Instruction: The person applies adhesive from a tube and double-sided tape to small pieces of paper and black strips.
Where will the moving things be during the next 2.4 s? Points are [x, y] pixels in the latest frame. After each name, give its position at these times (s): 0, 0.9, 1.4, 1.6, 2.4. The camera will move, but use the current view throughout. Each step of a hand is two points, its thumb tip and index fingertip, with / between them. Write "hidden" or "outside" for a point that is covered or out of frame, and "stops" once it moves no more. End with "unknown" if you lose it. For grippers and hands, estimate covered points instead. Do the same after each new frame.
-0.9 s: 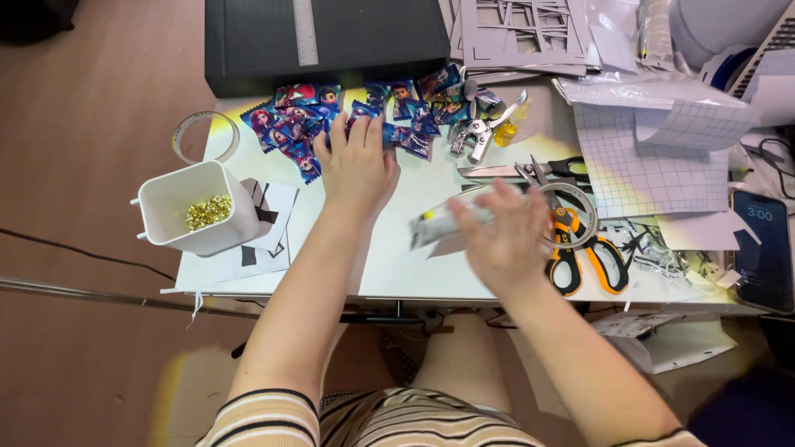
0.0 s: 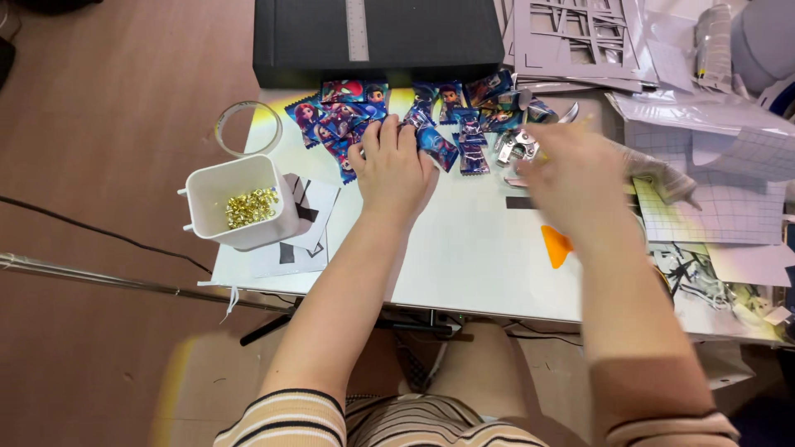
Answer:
silver adhesive tube: [643, 169] [611, 156] stops
small blue printed packet: [435, 147] [459, 149] [462, 157] [460, 155] [452, 154]
left hand: [417, 152]/[411, 131] [460, 159]/[446, 123] [454, 161]/[455, 144] [452, 157]/[455, 145] [445, 155]/[444, 152]
right hand: [523, 161]/[527, 125] [456, 166]/[461, 132] [464, 161]/[469, 148] [457, 159]/[464, 148] [455, 157]/[456, 152]

